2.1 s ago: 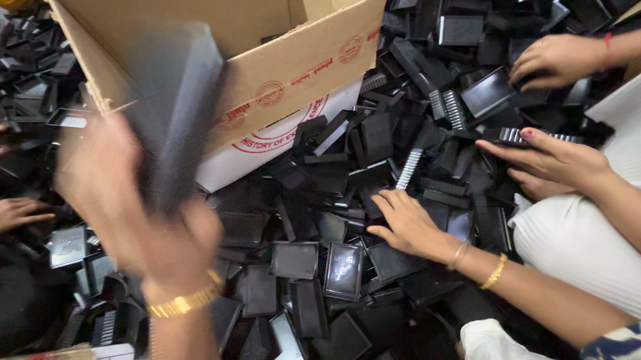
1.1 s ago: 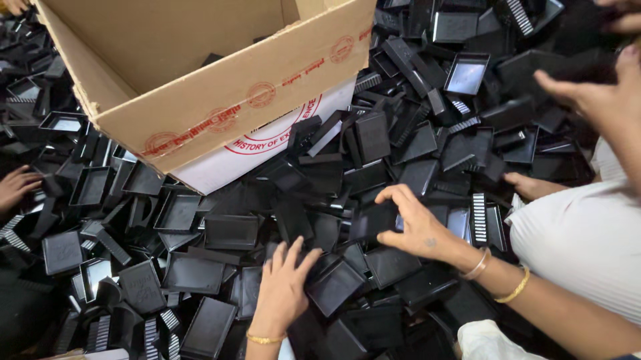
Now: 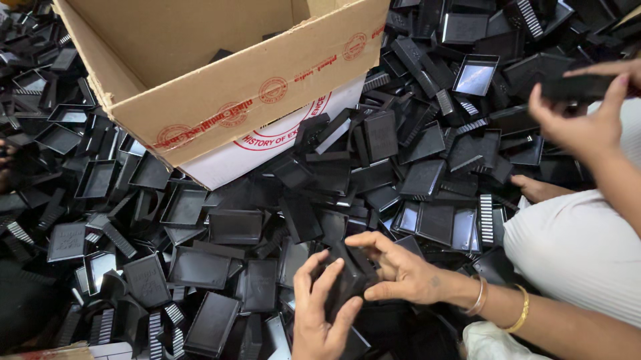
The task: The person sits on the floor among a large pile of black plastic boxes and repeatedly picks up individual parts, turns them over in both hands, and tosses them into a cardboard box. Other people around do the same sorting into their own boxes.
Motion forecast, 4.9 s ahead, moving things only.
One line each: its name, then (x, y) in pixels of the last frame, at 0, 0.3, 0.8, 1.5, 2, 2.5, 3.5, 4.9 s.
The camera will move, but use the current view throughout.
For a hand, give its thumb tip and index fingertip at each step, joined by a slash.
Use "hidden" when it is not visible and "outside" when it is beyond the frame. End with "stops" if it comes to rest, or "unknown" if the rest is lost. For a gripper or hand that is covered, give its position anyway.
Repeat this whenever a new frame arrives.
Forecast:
black ribbed plastic box half: (359, 266) (361, 269) (345, 268) hidden hidden hidden hidden hidden
black plastic box lid: hidden hidden hidden (290, 248) (334, 282) (350, 284) (204, 24) hidden
glossy black plastic box half: hidden hidden hidden (347, 279) (372, 268) (370, 267) hidden hidden
black ribbed plastic box half: hidden hidden hidden hidden hidden hidden (386, 268) (360, 275)
left hand: (359, 302)/(339, 262) (374, 319)/(342, 263) (332, 289)/(317, 266) (300, 223)/(284, 230) (338, 317)/(321, 292) (368, 321)/(345, 283) (258, 200)/(255, 196) (352, 303)/(326, 285)
right hand: (370, 294)/(349, 243) (370, 291)/(353, 233) (364, 265)/(358, 244) (376, 295)/(364, 282) (377, 301)/(355, 248) (380, 295)/(351, 242) (417, 282)/(386, 252) (367, 287)/(348, 235)

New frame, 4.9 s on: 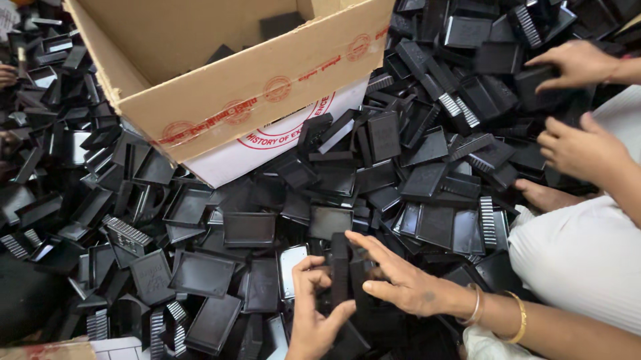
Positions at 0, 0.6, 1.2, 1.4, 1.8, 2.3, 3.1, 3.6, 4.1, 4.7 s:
black plastic box lid: (340, 272) (351, 270) (350, 275) (346, 268) (175, 39) hidden hidden hidden hidden hidden
black ribbed plastic box half: (361, 275) (367, 263) (351, 270) (345, 262) hidden hidden hidden hidden hidden hidden
black plastic box lid: (293, 271) (293, 271) (293, 271) (293, 271) (293, 271) (279, 247) (340, 281) (347, 294) (348, 262) (179, 225)
black ribbed plastic box half: hidden hidden hidden hidden (346, 264) (357, 264) (362, 265) (366, 282) (357, 274) (201, 228)
left hand: (352, 304)/(327, 285) (375, 307)/(345, 269) (336, 298)/(325, 272) (320, 283)/(319, 256) (228, 179)/(191, 161) (295, 284)/(280, 250) (363, 299)/(334, 259) (378, 317)/(342, 283) (345, 300)/(327, 273) (223, 237)/(173, 218)
right hand: (368, 287)/(349, 236) (378, 288)/(359, 230) (375, 261)/(361, 237) (371, 257)/(361, 232) (370, 279)/(364, 258) (371, 284)/(367, 257) (369, 296)/(352, 241) (380, 318)/(358, 259) (380, 261)/(361, 223) (385, 310)/(369, 269)

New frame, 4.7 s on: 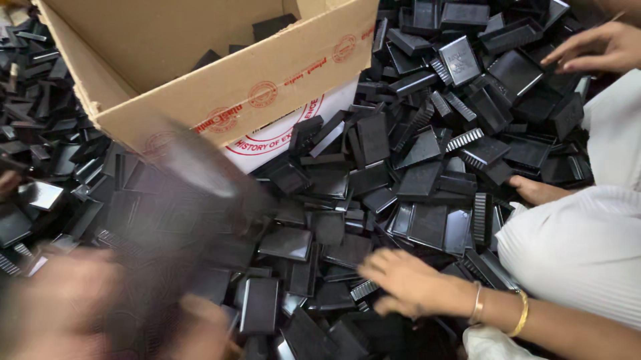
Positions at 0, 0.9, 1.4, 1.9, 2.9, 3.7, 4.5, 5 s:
black plastic box lid: hidden (304, 264) (352, 283) (346, 279) (209, 41) hidden hidden hidden
black ribbed plastic box half: hidden (373, 290) (370, 275) (348, 274) hidden hidden hidden hidden
black plastic box lid: hidden hidden hidden hidden (301, 271) (340, 281) (343, 292) (344, 277)
black ribbed plastic box half: hidden hidden hidden hidden (349, 245) (359, 262) (359, 278) (346, 272)
left hand: (213, 248)/(159, 232) (314, 290)/(289, 270) (370, 318)/(341, 270) (344, 297)/(317, 275) (314, 272)/(297, 267) (359, 304)/(325, 262) (358, 319)/(337, 273) (333, 295)/(316, 275)
right hand: (384, 312)/(367, 271) (384, 307)/(374, 273) (377, 307)/(350, 242) (367, 279)/(353, 236) (362, 269)/(366, 233) (364, 290)/(348, 239) (369, 308)/(349, 250) (365, 268)/(353, 238)

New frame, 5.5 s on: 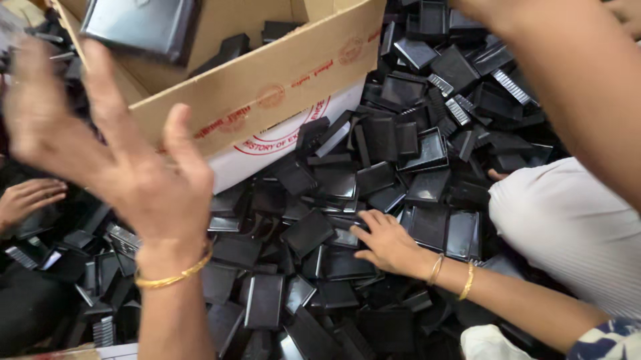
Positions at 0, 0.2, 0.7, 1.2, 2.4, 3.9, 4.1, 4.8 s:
black plastic box lid: hidden hidden (307, 262) (353, 276) (297, 290) (184, 176) (176, 39) hidden
black ribbed plastic box half: hidden hidden hidden hidden (331, 264) (201, 173) (196, 40) hidden
left hand: (200, 153)/(169, 122) (300, 202)/(288, 182) (316, 268)/(307, 258) (368, 275)/(356, 269) (319, 303)/(294, 278) (197, 215)/(151, 205) (217, 173)/(158, 150) (251, 287)/(235, 279)
right hand: (356, 254)/(351, 225) (363, 249)/(361, 223) (409, 205)/(415, 186) (361, 279)/(345, 243) (352, 285)/(340, 264) (402, 224)/(402, 186) (413, 223)/(415, 192) (424, 264)/(411, 214)

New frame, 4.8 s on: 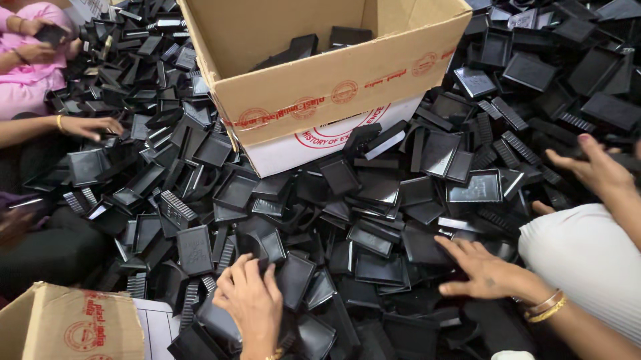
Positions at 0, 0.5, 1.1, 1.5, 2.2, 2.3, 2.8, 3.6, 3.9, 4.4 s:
black plastic box lid: (252, 275) (350, 284) (387, 284) (304, 272) (358, 280) (359, 282) (369, 279) (227, 37) (282, 48) hidden
black plastic box half: (429, 245) (404, 253) (411, 290) hidden hidden hidden hidden hidden hidden hidden
black ribbed plastic box half: hidden hidden hidden hidden (390, 268) (387, 269) (381, 266) (258, 39) hidden hidden
left hand: (271, 274)/(258, 263) (333, 274)/(324, 243) (402, 294)/(380, 257) (307, 270)/(285, 251) (365, 302)/(353, 258) (370, 307)/(360, 262) (379, 309)/(363, 265) (236, 148)/(181, 107) (270, 248)/(240, 228) (286, 261)/(272, 229)
right hand: (443, 288)/(436, 235) (422, 270)/(417, 220) (405, 273)/(390, 250) (357, 220)/(350, 188) (382, 294)/(370, 247) (381, 300)/(368, 240) (387, 280)/(376, 238) (450, 216)/(483, 178) (447, 230)/(466, 205) (425, 257)/(427, 240)

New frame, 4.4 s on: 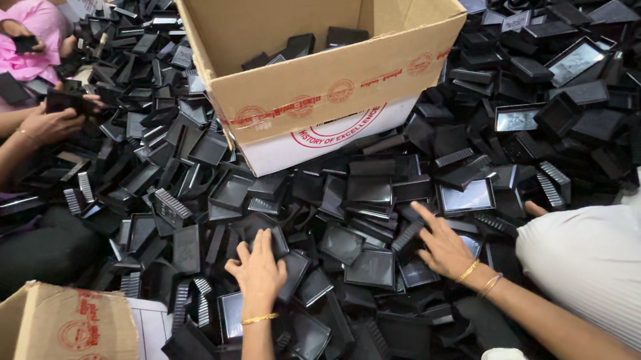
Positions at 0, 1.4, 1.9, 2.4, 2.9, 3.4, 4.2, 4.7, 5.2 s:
black plastic box lid: (262, 238) (378, 293) (380, 268) (369, 184) hidden hidden hidden hidden hidden
black ribbed plastic box half: (411, 230) (402, 284) (389, 286) (375, 194) hidden hidden hidden hidden hidden
black ribbed plastic box half: hidden hidden hidden hidden hidden (389, 206) (380, 246) (372, 267) (390, 263)
black plastic box lid: hidden hidden hidden hidden hidden hidden (274, 201) (360, 282) (374, 260)
left hand: (282, 261)/(268, 228) (384, 328)/(384, 279) (379, 309)/(366, 267) (314, 266)/(294, 240) (294, 269)/(284, 253) (294, 253)/(287, 253) (288, 216)/(267, 202) (366, 320)/(351, 267) (377, 301)/(360, 263)
right hand: (421, 257)/(423, 240) (410, 324)/(393, 234) (407, 289)/(388, 237) (424, 183)/(406, 163) (375, 257)/(366, 222) (395, 239)/(393, 220) (396, 265)/(395, 219) (392, 281)/(388, 206) (404, 234)/(393, 210)

